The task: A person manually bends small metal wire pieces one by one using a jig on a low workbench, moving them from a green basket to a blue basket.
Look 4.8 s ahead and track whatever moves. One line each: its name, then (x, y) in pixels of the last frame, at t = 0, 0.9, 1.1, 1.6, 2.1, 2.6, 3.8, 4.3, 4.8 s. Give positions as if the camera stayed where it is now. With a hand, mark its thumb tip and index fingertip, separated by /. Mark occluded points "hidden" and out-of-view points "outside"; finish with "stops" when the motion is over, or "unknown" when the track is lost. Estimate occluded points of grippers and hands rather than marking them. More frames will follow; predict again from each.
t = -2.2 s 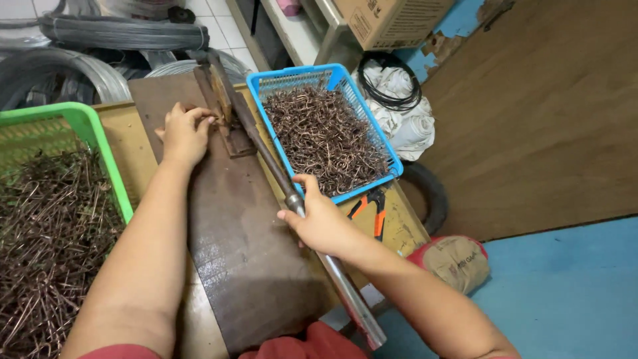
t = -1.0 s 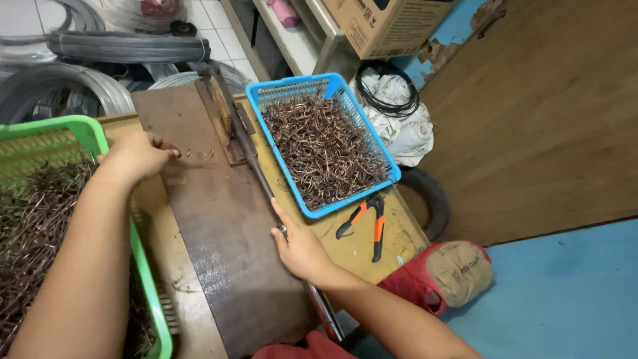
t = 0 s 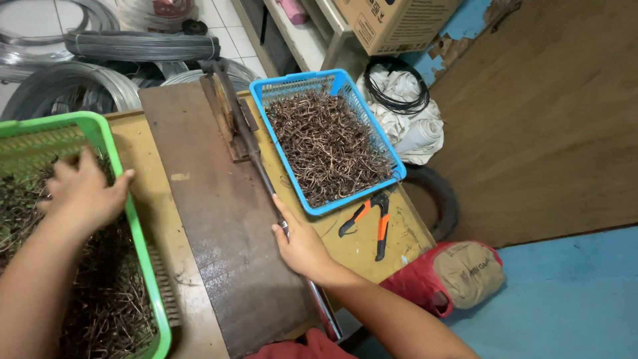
long steel jig lever: (278, 210) (281, 213) (280, 213) (281, 212) (281, 214) (285, 199) (280, 200) (278, 202) (280, 208)
small copper wire piece: hidden (100, 202) (82, 195) (106, 178) (181, 156) (217, 125) (235, 120) (233, 126) (233, 126)
left hand: (132, 168)/(82, 148) (109, 206)/(99, 206) (94, 200)/(74, 199) (110, 193)/(120, 169) (172, 167)/(175, 159) (211, 130)/(212, 127) (227, 122)/(223, 123) (218, 115)/(204, 115) (317, 176)/(324, 147)
right hand: (276, 226)/(274, 193) (277, 226)/(276, 193) (277, 226)/(276, 193) (277, 226)/(276, 193) (268, 237)/(275, 194) (278, 228)/(279, 180) (277, 228)/(278, 184) (274, 229)/(274, 185) (266, 228)/(284, 197)

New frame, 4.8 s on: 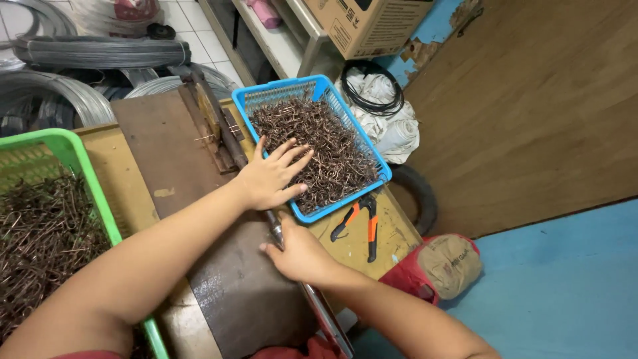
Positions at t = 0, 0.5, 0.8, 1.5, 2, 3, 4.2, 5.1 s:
small copper wire piece: (213, 136) (213, 136) (213, 136) (213, 136) (213, 136) (207, 136) (167, 171) hidden
left hand: (308, 185)/(312, 155) (310, 194)/(318, 160) (308, 194)/(315, 160) (307, 193)/(315, 156) (310, 191)/(310, 151) (202, 137)/(200, 134) (153, 172)/(153, 175) (117, 129)/(96, 106)
right hand: (259, 243)/(275, 209) (269, 236)/(273, 222) (273, 232)/(276, 229) (276, 235)/(279, 227) (277, 234)/(278, 226) (269, 246)/(281, 203) (271, 240)/(282, 202) (271, 239)/(281, 203)

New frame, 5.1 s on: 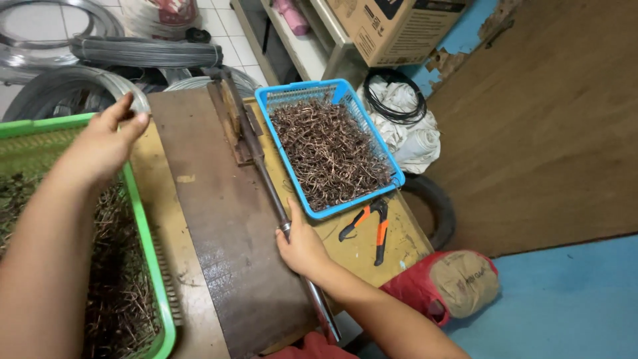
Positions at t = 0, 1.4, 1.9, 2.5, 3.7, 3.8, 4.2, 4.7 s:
long steel jig lever: (281, 214) (282, 215) (283, 215) (283, 214) (282, 215) (282, 214) (281, 215) (289, 199)
small copper wire piece: hidden hidden hidden hidden (98, 174) (100, 170) (171, 167) (213, 140)
left hand: (146, 114)/(131, 93) (78, 176)/(51, 169) (55, 180)/(50, 173) (75, 167)/(75, 158) (97, 177)/(98, 168) (110, 186)/(104, 169) (167, 164)/(163, 152) (209, 142)/(208, 135)
right hand: (278, 230)/(291, 197) (281, 230)/(284, 205) (281, 231)/(286, 207) (280, 230)/(285, 206) (277, 232)/(280, 192) (277, 231)/(280, 193) (277, 233)/(280, 192) (276, 225)/(275, 175)

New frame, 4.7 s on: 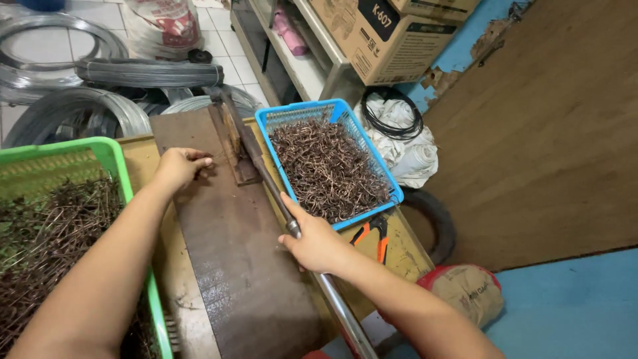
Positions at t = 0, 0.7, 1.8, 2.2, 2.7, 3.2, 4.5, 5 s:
long steel jig lever: (291, 221) (286, 223) (281, 227) (283, 230) (283, 231) (283, 232) (283, 234) (287, 231)
small copper wire piece: (216, 163) (234, 145) (234, 149) (234, 149) (234, 149) (234, 149) (231, 147) (228, 150)
left hand: (211, 162)/(210, 156) (230, 148)/(227, 142) (217, 142)/(203, 118) (306, 181)/(312, 150) (308, 191)/(314, 159) (307, 190)/(314, 159) (226, 144)/(226, 139) (224, 147)/(225, 144)
right hand: (278, 247)/(277, 197) (280, 247)/(280, 201) (276, 247)/(277, 202) (273, 248)/(284, 213) (280, 248)/(285, 243) (283, 250)/(287, 243) (279, 252)/(285, 223) (274, 252)/(288, 210)

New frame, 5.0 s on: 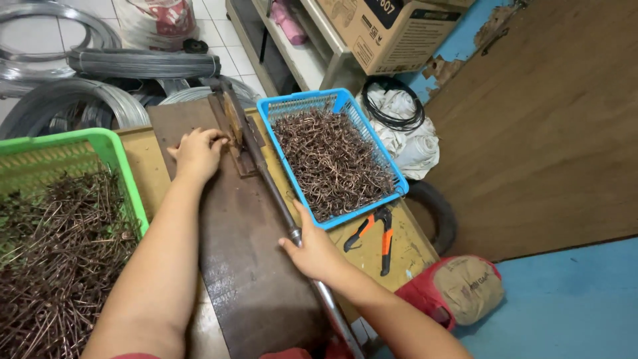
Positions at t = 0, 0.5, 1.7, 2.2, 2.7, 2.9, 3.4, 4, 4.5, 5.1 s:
small copper wire piece: (229, 143) (238, 174) hidden hidden hidden hidden hidden hidden hidden hidden
small copper wire piece: hidden hidden hidden hidden hidden hidden hidden (91, 218) (132, 214) (187, 222)
left hand: (224, 139)/(225, 136) (222, 171)/(224, 170) (199, 110)/(202, 88) (127, 195)/(73, 168) (118, 234)/(117, 216) (120, 248)/(124, 229) (122, 241)/(98, 198) (86, 215)/(88, 208) (96, 194)/(114, 193) (184, 217)/(170, 189)

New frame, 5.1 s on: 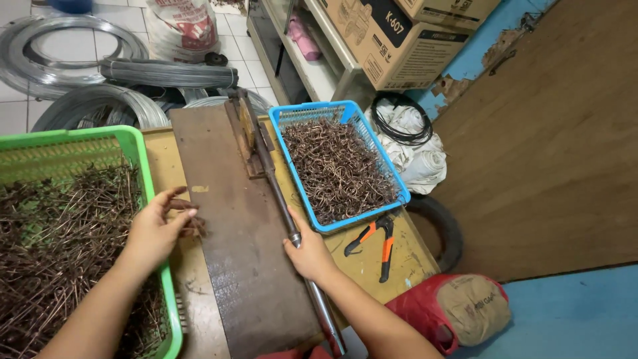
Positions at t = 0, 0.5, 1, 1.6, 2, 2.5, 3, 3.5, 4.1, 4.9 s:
long steel jig lever: (291, 226) (291, 228) (297, 213) (292, 216) (293, 219) (291, 220) (290, 220) (287, 219) (288, 220) (294, 224)
small copper wire piece: (195, 218) (208, 183) (230, 151) (240, 143) (244, 146) (242, 148) (244, 148) (247, 147) (252, 139) (252, 139)
left hand: (192, 213)/(182, 187) (218, 190)/(203, 165) (218, 143)/(202, 143) (236, 137)/(222, 140) (240, 138)/(230, 142) (238, 142)/(231, 143) (242, 142)/(236, 145) (243, 141)/(235, 145) (241, 127)/(214, 122) (328, 190)/(327, 163)
right hand: (285, 243)/(288, 209) (282, 247)/(285, 208) (286, 227)/(288, 194) (283, 232)/(287, 197) (281, 231)/(287, 197) (283, 234)/(286, 200) (279, 234)/(283, 199) (273, 234)/(281, 199) (276, 235)/(282, 200) (275, 241)/(288, 223)

